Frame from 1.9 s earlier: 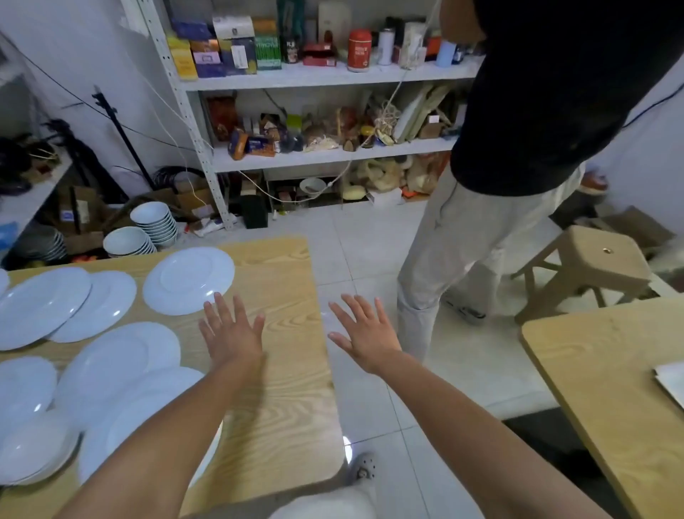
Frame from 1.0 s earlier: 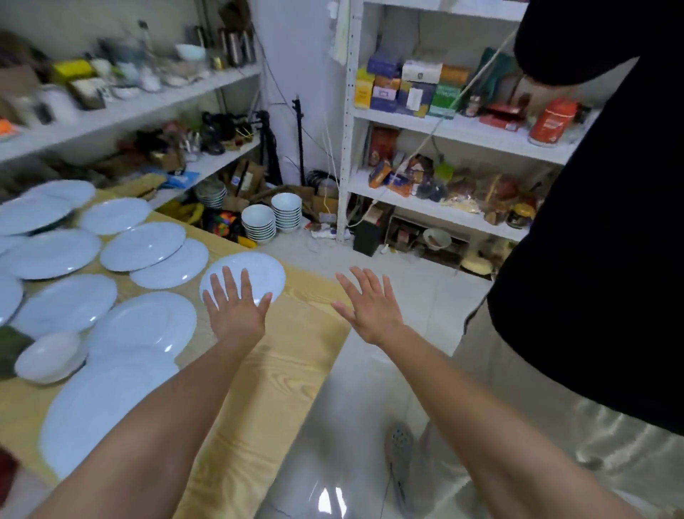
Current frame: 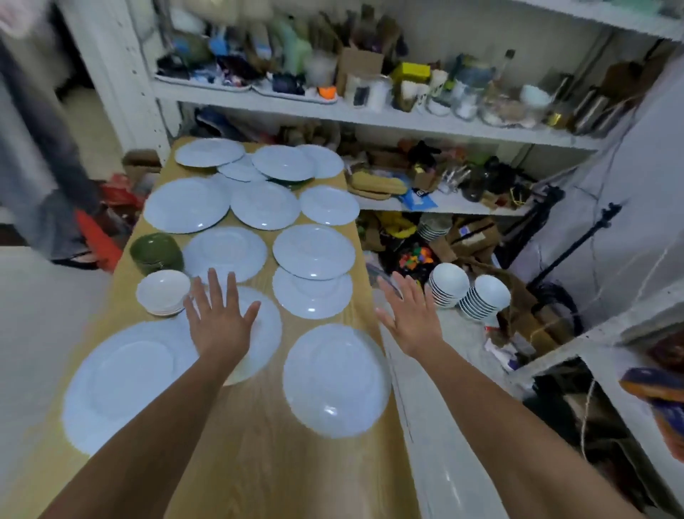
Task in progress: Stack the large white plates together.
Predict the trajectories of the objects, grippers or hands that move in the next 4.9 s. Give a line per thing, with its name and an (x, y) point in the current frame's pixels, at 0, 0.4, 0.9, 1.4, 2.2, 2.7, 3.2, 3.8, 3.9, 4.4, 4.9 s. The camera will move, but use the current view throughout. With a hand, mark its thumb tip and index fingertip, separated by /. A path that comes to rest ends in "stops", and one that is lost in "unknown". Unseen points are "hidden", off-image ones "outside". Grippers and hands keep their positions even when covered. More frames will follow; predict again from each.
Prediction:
large white plate: (283, 163) (283, 163) (283, 163) (283, 163) (283, 163) (283, 163) (291, 162) (286, 132) (284, 122) (268, 105) (285, 158)
left hand: (252, 300)/(227, 271) (257, 318)/(210, 309) (270, 295)/(222, 291) (314, 192)/(286, 180) (291, 171)/(268, 157) (283, 175)/(273, 148) (293, 181)/(285, 165) (294, 160)/(279, 142) (282, 141)/(270, 121) (264, 132)/(258, 129) (293, 200)/(289, 197)
right hand: (377, 304)/(383, 276) (382, 251)/(369, 225) (373, 221)/(351, 202) (371, 165)/(361, 150) (321, 151)/(307, 136) (315, 169)/(293, 148) (315, 173)/(292, 151) (308, 139)/(291, 125) (305, 133)/(291, 119) (272, 104)/(267, 104) (282, 160)/(286, 160)

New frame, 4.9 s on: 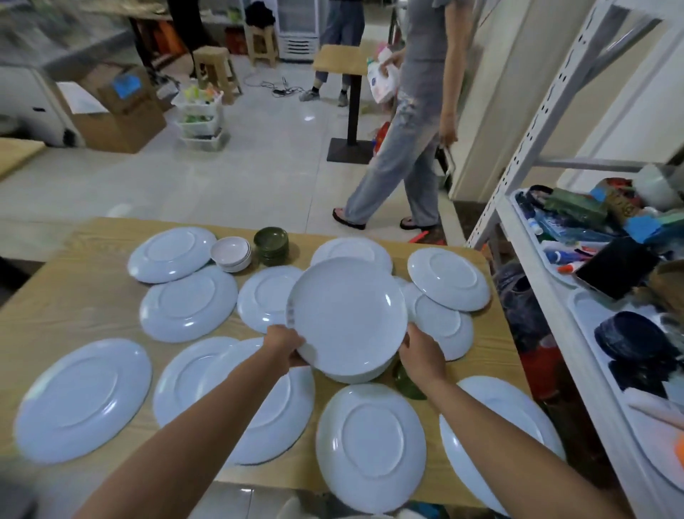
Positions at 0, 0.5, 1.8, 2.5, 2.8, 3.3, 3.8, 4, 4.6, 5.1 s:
large white plate: (347, 316) (306, 361) (294, 378) stops
medium white plate: (371, 446) (371, 446) (373, 445) (385, 471) (411, 445) (340, 361) (317, 356) (317, 360) (268, 345) (126, 327)
left hand: (304, 343)/(304, 336) (260, 386)/(263, 378) (310, 477)/(332, 454) outside/(347, 478) (348, 459)/(371, 422) (285, 339)/(286, 358) (270, 347)/(267, 352) (268, 350)/(267, 345) (208, 347)/(210, 346) (73, 353)/(71, 352)
right hand: (402, 336)/(402, 342) (364, 381)/(364, 387) (414, 486)/(391, 429) outside/(415, 490) (450, 472)/(440, 440) (378, 378)/(378, 392) (355, 362)/(361, 375) (353, 366)/(360, 377) (309, 341)/(314, 349) (165, 335)/(162, 344)

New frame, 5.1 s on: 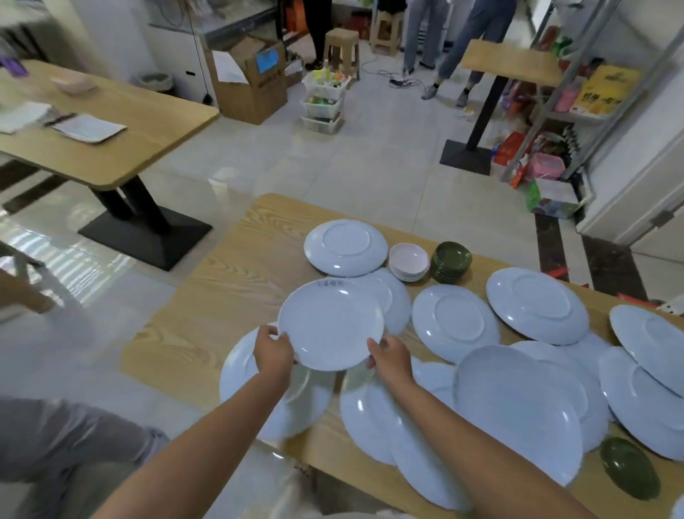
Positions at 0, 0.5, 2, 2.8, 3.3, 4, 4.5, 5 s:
medium white plate: (330, 323) (264, 299) stops
large white plate: (280, 391) (280, 391) (285, 377) (494, 392) (512, 420) (529, 442) outside outside
left hand: (281, 336)/(281, 335) (227, 321)/(225, 317) (247, 355)/(244, 366) (435, 366)/(434, 371) (464, 392)/(450, 387) (461, 405)/(471, 417) (499, 498)/(509, 512) (504, 494)/(500, 504)
right hand: (370, 343)/(371, 354) (315, 338)/(318, 341) (340, 408)/(326, 362) (552, 422)/(549, 437) (578, 449)/(581, 470) (595, 479)/(603, 503) outside outside

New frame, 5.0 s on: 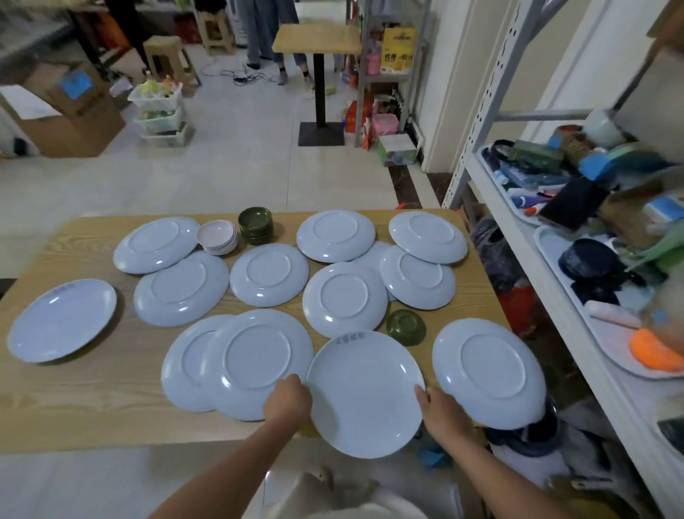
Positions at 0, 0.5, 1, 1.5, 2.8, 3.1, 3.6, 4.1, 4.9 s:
large white plate: (488, 372) (488, 372) (487, 373) (495, 320) (369, 391) stops
large white plate: (258, 363) (258, 363) (258, 363) (258, 363) (258, 363) (258, 363) (257, 363) (254, 355) (257, 305)
left hand: (300, 385)/(301, 395) (421, 376)/(422, 334) (454, 403)/(469, 355) (447, 311)/(456, 303) (331, 404)/(312, 402) (293, 385)/(281, 397) (226, 400)/(213, 405) (206, 398)/(214, 388) (192, 326)/(205, 324)
right hand: (418, 384)/(423, 406) (521, 421)/(528, 372) (506, 450)/(514, 391) (535, 337)/(542, 324) (413, 370)/(426, 395) (397, 356)/(416, 376) (273, 383)/(289, 354) (277, 405)/(269, 362) (291, 288)/(292, 288)

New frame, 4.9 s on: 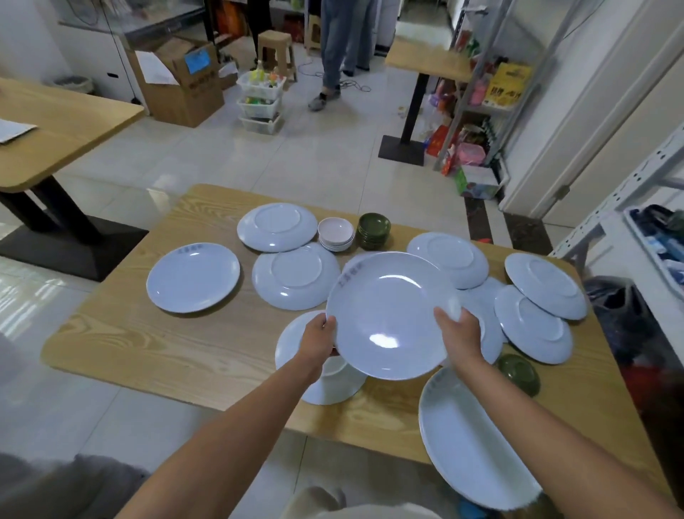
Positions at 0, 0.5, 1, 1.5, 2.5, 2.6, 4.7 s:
large white plate: (392, 315) (466, 415) (481, 435) (484, 415) stops
medium white plate: (318, 362) (318, 362) (318, 362) (318, 362) (325, 360) (329, 355) (200, 282)
left hand: (329, 318)/(345, 320) (408, 373)/(411, 384) (431, 405)/(422, 398) (389, 398)/(371, 373) (292, 349)/(282, 350) (291, 333)/(295, 344) (163, 305)/(161, 314)
right hand: (435, 308)/(433, 308) (525, 397)/(530, 421) (546, 435)/(545, 448) (496, 421)/(518, 437) (357, 335)/(359, 349) (365, 331)/(364, 345) (264, 290)/(266, 286)

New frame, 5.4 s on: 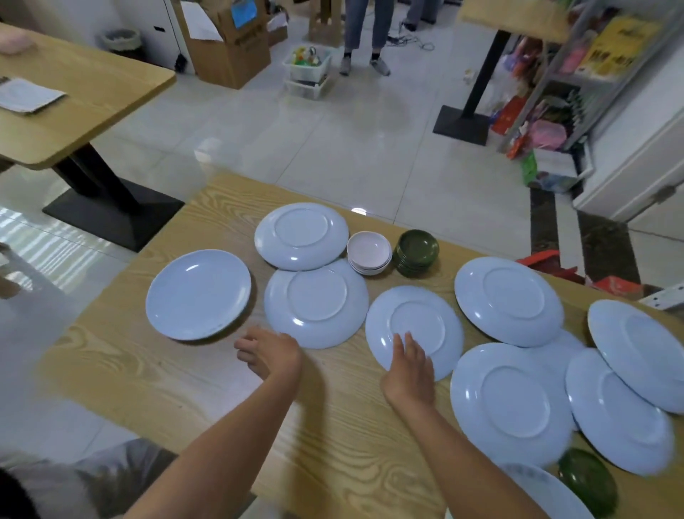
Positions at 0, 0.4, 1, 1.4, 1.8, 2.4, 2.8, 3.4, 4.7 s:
medium white plate: (414, 331) (376, 403) (368, 412) (438, 400) (482, 418) (274, 315) (207, 292) (188, 291) (188, 291)
medium white plate: (301, 235) (301, 235) (301, 235) (301, 235) (301, 235) (301, 235) (301, 235) (299, 234) (312, 218)
left hand: (275, 339)/(254, 339) (341, 394)/(322, 383) (328, 383)/(334, 397) (388, 389)/(391, 370) (431, 386)/(429, 381) (226, 340)/(226, 329) (159, 327)/(154, 324) (227, 234)/(213, 229) (244, 213)/(259, 213)
right hand: (395, 372)/(399, 331) (388, 436)/(379, 400) (432, 402)/(421, 404) (504, 434)/(512, 423) (556, 438)/(550, 415) (305, 354)/(303, 351) (270, 318)/(273, 310) (334, 243)/(330, 232) (352, 195)/(354, 197)

